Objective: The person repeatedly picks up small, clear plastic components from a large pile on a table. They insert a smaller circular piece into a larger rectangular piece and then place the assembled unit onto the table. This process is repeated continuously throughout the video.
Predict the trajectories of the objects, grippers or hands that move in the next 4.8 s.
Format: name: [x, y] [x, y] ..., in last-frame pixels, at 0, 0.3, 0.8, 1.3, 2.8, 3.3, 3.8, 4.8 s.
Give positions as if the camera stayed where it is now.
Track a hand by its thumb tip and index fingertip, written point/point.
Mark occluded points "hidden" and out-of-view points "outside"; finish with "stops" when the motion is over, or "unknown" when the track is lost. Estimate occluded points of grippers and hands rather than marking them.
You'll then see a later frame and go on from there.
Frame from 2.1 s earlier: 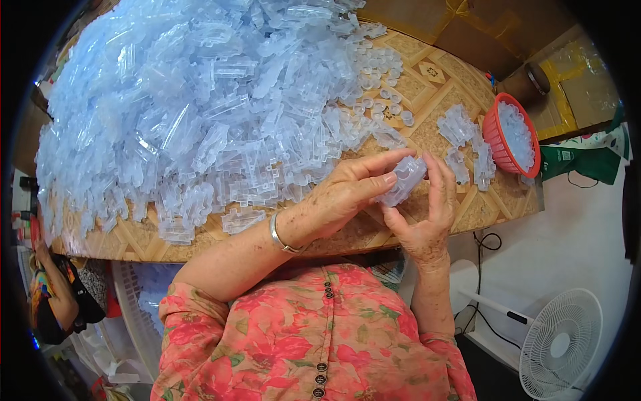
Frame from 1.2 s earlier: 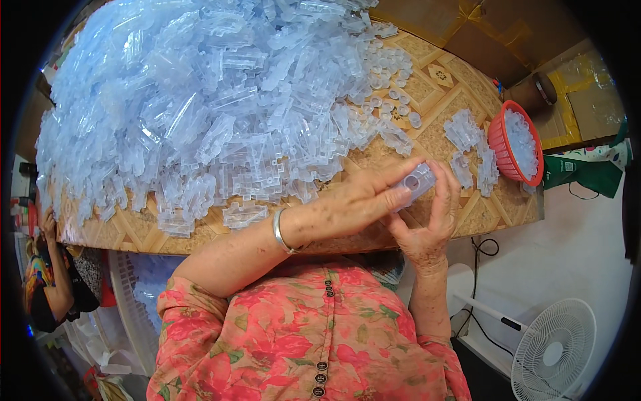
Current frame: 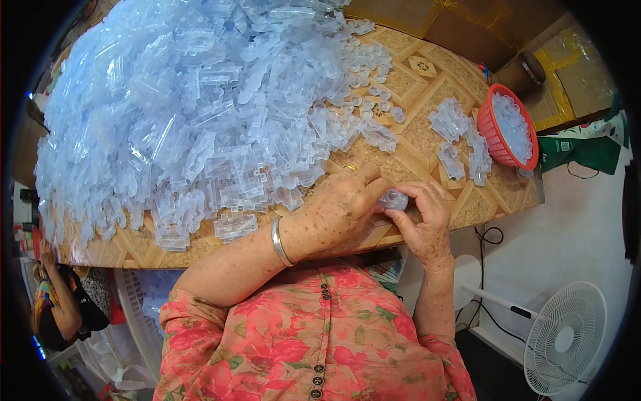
small round clear cap: [399, 116] [399, 116] [398, 111] [425, 171] [395, 194] hidden hidden hidden
left hand: [376, 214]/[388, 189] [374, 214]/[382, 192] [374, 210]/[386, 183] [377, 206]/[384, 179] [390, 209]/[395, 179] [386, 192]/[389, 186] [385, 202]/[388, 192] [120, 347]/[127, 355]
right hand: [388, 213]/[400, 188] [393, 206]/[403, 180] [390, 114]/[397, 104] [421, 173]/[418, 162] [402, 190]/[400, 178] [390, 188]/[388, 182] [385, 195]/[383, 186] [392, 196]/[388, 179]

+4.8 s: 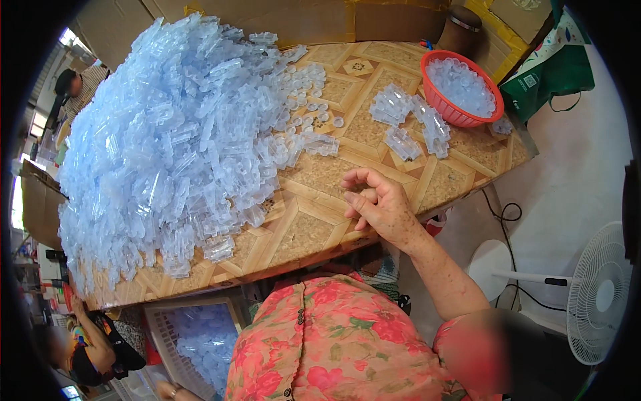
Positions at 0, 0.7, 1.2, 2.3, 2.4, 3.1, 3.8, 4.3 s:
clear plastic housing half: [402, 143] [402, 143] [360, 173] [338, 150] [337, 150] [340, 147] [363, 167] [361, 173]
clear plastic housing half: hidden hidden hidden [386, 157] [375, 169] [371, 159] [357, 169] [359, 176]
left hand: [158, 380]/[166, 387] [146, 231]/[140, 217] [351, 183]/[340, 142] [296, 143]/[328, 135] [297, 144]/[327, 135] [309, 156]/[333, 132] [326, 166]/[353, 139] [328, 170]/[353, 144]
right hand: [346, 195]/[343, 181] [391, 168]/[399, 145] [367, 191]/[370, 173] [397, 187]/[384, 169] [391, 197]/[379, 172] [353, 185]/[376, 130] [339, 199]/[371, 137] [342, 205]/[372, 144]

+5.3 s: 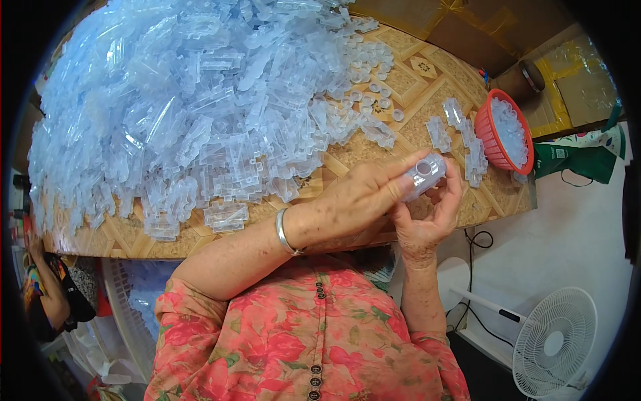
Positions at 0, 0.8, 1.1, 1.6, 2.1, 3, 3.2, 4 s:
clear plastic housing half: [424, 174] [402, 190] [401, 189] [401, 188] [396, 188] [395, 188] [393, 187] [392, 195]
small round clear cap: [398, 114] [398, 114] [398, 114] [421, 149] [420, 187] hidden hidden hidden
left hand: [415, 186]/[430, 155] [388, 202]/[402, 179] [387, 199]/[398, 178] [386, 198]/[398, 176] [383, 201]/[394, 173] [385, 199]/[393, 178] [384, 198]/[394, 177] [401, 200]/[404, 191]
right hand: [386, 193]/[442, 159] [399, 201]/[407, 178] [413, 142]/[417, 124] [418, 155]/[421, 148] [422, 185]/[434, 174] [397, 194]/[406, 180] [395, 194]/[406, 181] [400, 191]/[393, 190]

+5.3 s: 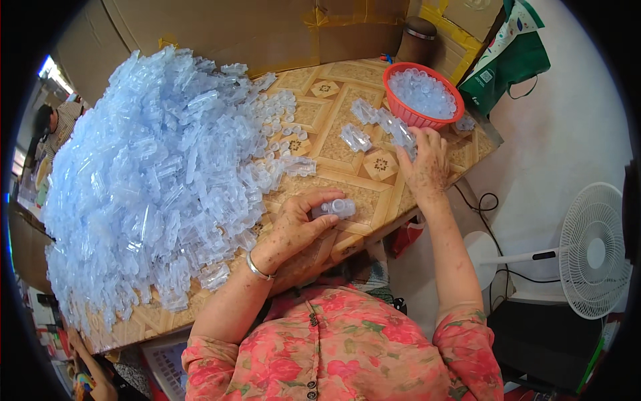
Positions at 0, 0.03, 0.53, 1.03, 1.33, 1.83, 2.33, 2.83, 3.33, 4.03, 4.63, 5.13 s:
clear plastic housing half: [335, 209] [336, 208] [335, 208] [336, 208] [338, 209] [204, 202] hidden hidden hidden hidden hidden hidden
clear plastic housing half: [405, 141] [405, 141] [379, 148] [377, 149] [377, 149] [377, 149] [377, 149] [377, 149] [384, 150] [394, 152] [393, 156] [393, 160]
left hand: [335, 220]/[343, 198] [335, 219]/[344, 197] [336, 218]/[344, 198] [337, 220]/[344, 198] [336, 218]/[342, 199] [198, 219]/[184, 192] outside [113, 356]/[102, 358] [282, 187]/[281, 162] [310, 200]/[311, 182] stops
right hand: [396, 149]/[407, 133] [400, 147]/[409, 131] [396, 159]/[392, 144] [401, 152]/[411, 127] [397, 151]/[409, 127] [396, 150]/[407, 127] [392, 154]/[405, 129] [393, 156]/[405, 130] [348, 159]/[339, 143] [396, 162]/[398, 145] [363, 170]/[370, 144] [399, 175]/[400, 158]

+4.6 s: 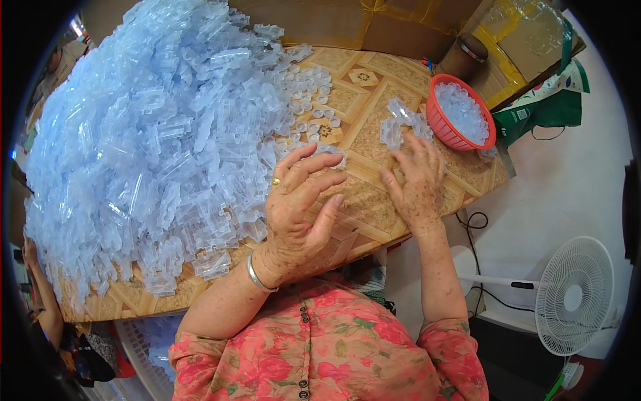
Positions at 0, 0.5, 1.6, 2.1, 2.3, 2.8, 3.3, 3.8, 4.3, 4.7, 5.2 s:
clear plastic housing half: [330, 154] [330, 154] [330, 154] [353, 173] [361, 186] [346, 189] [349, 197] [344, 194] [337, 182] [335, 176] [320, 164]
clear plastic housing half: [418, 165] [417, 169] hidden [410, 161] [410, 161] [410, 161] [410, 161] [410, 161] [407, 179] [368, 188] [343, 168]
left hand: [335, 196]/[342, 179] [339, 199]/[344, 183] [355, 220]/[357, 211] [340, 202]/[335, 175] [340, 206]/[338, 171] [334, 201]/[342, 175] [332, 198]/[344, 177] [342, 192]/[338, 188] [331, 174]/[343, 171] [327, 170]/[342, 157] [318, 166]/[324, 145]
right hand: [386, 172]/[400, 148] [419, 185]/[425, 169] [318, 123]/[317, 107] [365, 181]/[376, 185] [367, 198]/[376, 204] [351, 211]/[354, 206] [348, 212]/[361, 182] [390, 179]/[406, 158] [401, 194]/[412, 183] [373, 215]/[375, 188] [347, 184]/[356, 147]

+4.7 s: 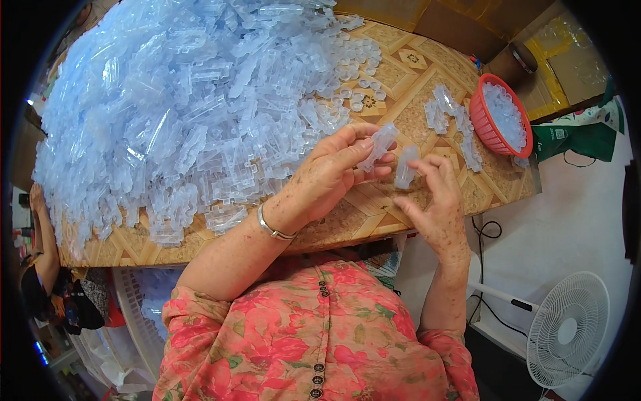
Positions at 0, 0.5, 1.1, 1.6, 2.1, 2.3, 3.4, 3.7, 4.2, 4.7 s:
clear plastic housing half: [378, 146] [363, 131] [370, 143] [371, 142] [388, 155] [389, 160] [390, 167] [395, 174] [390, 175] [389, 173]
clear plastic housing half: [406, 167] [382, 142] [387, 165] [385, 173] [394, 159] [392, 163] hidden hidden hidden hidden
left hand: [369, 138]/[385, 130] [360, 133]/[367, 115] [366, 144]/[376, 128] [368, 141]/[375, 126] [382, 158]/[390, 133] [383, 163]/[393, 137] [383, 186]/[388, 140] [381, 185]/[393, 150] [375, 183]/[382, 165] [376, 184]/[384, 160]
right hand: [404, 196]/[412, 169] [383, 160]/[398, 124] [385, 176]/[395, 138] [376, 202]/[388, 139] [380, 181]/[405, 128] [379, 184]/[404, 131] [375, 188]/[399, 135] [396, 185]/[406, 162] [391, 185]/[395, 163] [375, 97]/[389, 91]

